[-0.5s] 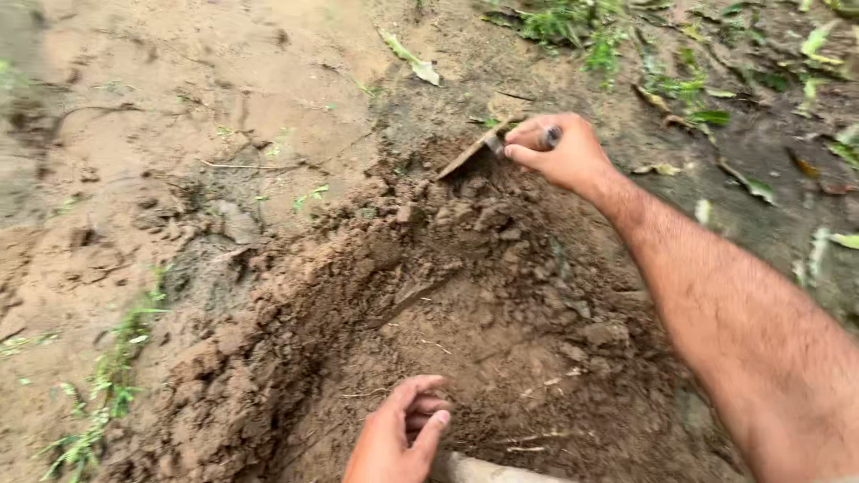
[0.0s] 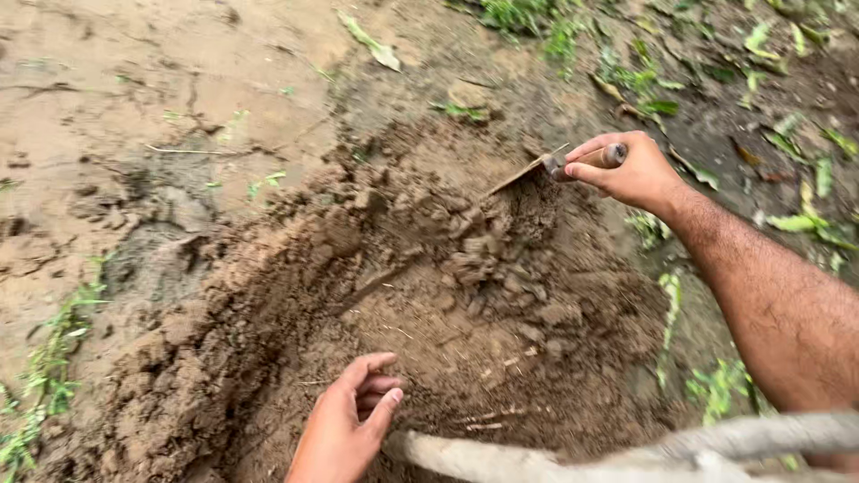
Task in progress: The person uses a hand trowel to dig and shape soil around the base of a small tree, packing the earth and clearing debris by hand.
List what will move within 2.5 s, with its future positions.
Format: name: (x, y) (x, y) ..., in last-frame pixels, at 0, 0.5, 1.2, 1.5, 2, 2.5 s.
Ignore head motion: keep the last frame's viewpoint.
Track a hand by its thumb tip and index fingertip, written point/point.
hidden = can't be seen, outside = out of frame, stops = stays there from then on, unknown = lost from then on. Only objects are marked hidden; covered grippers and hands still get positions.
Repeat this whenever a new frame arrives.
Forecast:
hand trowel with wooden handle: (556, 164) (625, 215) (627, 275) (646, 279) (683, 285) (731, 348)
left hand: (401, 395)/(396, 355) (407, 395)/(403, 360) (459, 393)/(456, 358) (451, 398)/(451, 363) (401, 414)/(391, 381) outside
right hand: (571, 170)/(571, 163) (636, 218)/(638, 214) (691, 281)/(693, 261) (659, 306)/(667, 282) (677, 317)/(682, 298) (721, 365)/(722, 356)

